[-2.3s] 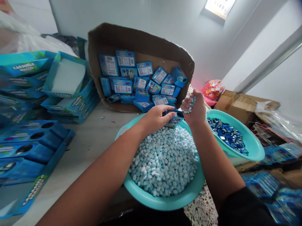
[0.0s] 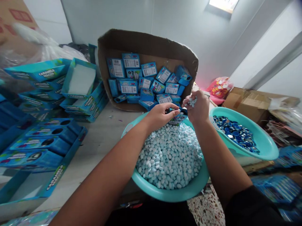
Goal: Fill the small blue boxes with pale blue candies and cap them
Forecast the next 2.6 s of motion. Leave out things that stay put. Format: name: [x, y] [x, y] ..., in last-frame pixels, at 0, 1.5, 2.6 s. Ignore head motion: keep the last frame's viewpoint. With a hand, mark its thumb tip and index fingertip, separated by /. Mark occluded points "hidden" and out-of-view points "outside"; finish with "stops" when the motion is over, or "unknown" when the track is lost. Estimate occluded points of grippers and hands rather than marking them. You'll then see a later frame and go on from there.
handful of pale blue candies: [192, 102] [186, 105] hidden
left hand: [180, 111]/[179, 110] [179, 112]/[180, 111] [176, 117]/[172, 111]
right hand: [194, 88]/[195, 98] [188, 94]/[189, 100] [186, 93]/[176, 100]

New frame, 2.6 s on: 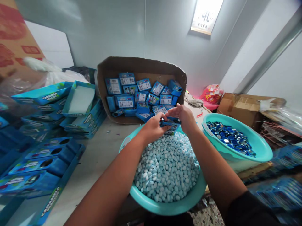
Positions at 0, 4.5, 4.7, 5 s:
small blue candy box: [170, 125] [111, 129] stops
handful of blue and silver caps: hidden hidden [227, 142] [220, 140]
right hand: [176, 105]/[169, 111] [231, 143]/[229, 136] [224, 144]/[226, 145] unknown

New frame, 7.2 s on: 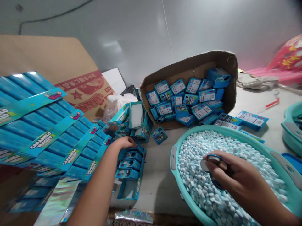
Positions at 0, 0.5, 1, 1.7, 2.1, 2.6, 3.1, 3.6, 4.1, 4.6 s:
handful of blue and silver caps: [215, 170] [214, 171] [214, 178] [215, 172] [210, 175] [209, 180] [214, 175] [215, 174] [213, 187] [212, 193]
left hand: [136, 147]/[133, 146] [161, 153]/[158, 146] [190, 183]/[197, 177] [134, 156]/[127, 152] [136, 153]/[130, 147] [170, 177]/[172, 175] [136, 162]/[134, 165] [139, 162]/[134, 162] [212, 195]/[215, 184] [207, 188]/[209, 184]
right hand: [208, 164]/[210, 172] [206, 163]/[208, 172] [199, 166]/[206, 177] [204, 161]/[209, 174] [198, 164]/[213, 179] [194, 180]/[192, 180] [199, 171]/[195, 171] [197, 170]/[196, 172] [201, 163]/[208, 177] [196, 164]/[204, 177]

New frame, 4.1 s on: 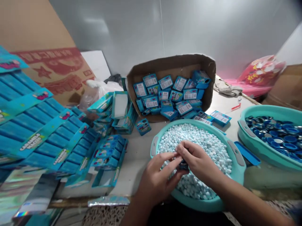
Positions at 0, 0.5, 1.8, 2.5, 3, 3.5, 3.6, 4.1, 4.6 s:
small blue candy box: [143, 127] [143, 127] [143, 127] [143, 127] [145, 124] [144, 132] [144, 133] hidden hidden
handful of blue and silver caps: [183, 164] [182, 169] [186, 168] [189, 161] [184, 158] [185, 161] [193, 160] hidden hidden
left hand: [182, 172]/[185, 162] [179, 166]/[180, 163] unknown
right hand: [176, 146]/[180, 158] [171, 147]/[178, 159] [175, 154]/[183, 162] [174, 161]/[182, 165] [171, 157]/[178, 162] [171, 159]/[178, 164] [177, 157]/[183, 162] [294, 115]/[287, 129] unknown

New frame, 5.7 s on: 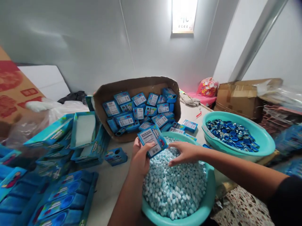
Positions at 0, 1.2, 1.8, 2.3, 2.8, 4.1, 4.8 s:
small blue candy box: [152, 141] [155, 142] [160, 140] [163, 140] [162, 141] [161, 149] [162, 150]
handful of pale blue candies: hidden hidden hidden [177, 150] [176, 148] [163, 130] [164, 135]
left hand: [154, 141]/[147, 135] [160, 148]/[151, 139] [162, 144]/[157, 136] [164, 145]/[159, 137] [163, 147]/[159, 138] [164, 153]/[163, 140] [163, 154]/[163, 141]
right hand: [169, 167]/[165, 148] [172, 161]/[171, 149] [165, 157]/[166, 146] [168, 151]/[171, 145] [169, 152]/[168, 149] [156, 125]/[159, 124] [162, 127]/[165, 126]

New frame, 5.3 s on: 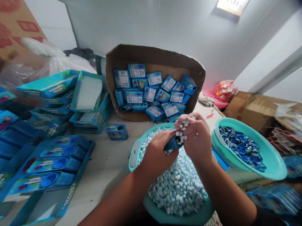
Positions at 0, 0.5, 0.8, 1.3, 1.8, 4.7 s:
small blue candy box: [173, 143] [172, 142] [171, 141] [171, 138] [168, 140] [187, 133]
left hand: [173, 147]/[179, 131] [175, 146]/[179, 131] [176, 144]/[178, 131] [176, 143]/[174, 130] [175, 141]/[174, 131] [192, 141]/[189, 129]
right hand: [189, 119]/[190, 121] [198, 113]/[192, 127] [198, 114]/[185, 130] [188, 124]/[180, 111] [176, 134]/[170, 133] unknown

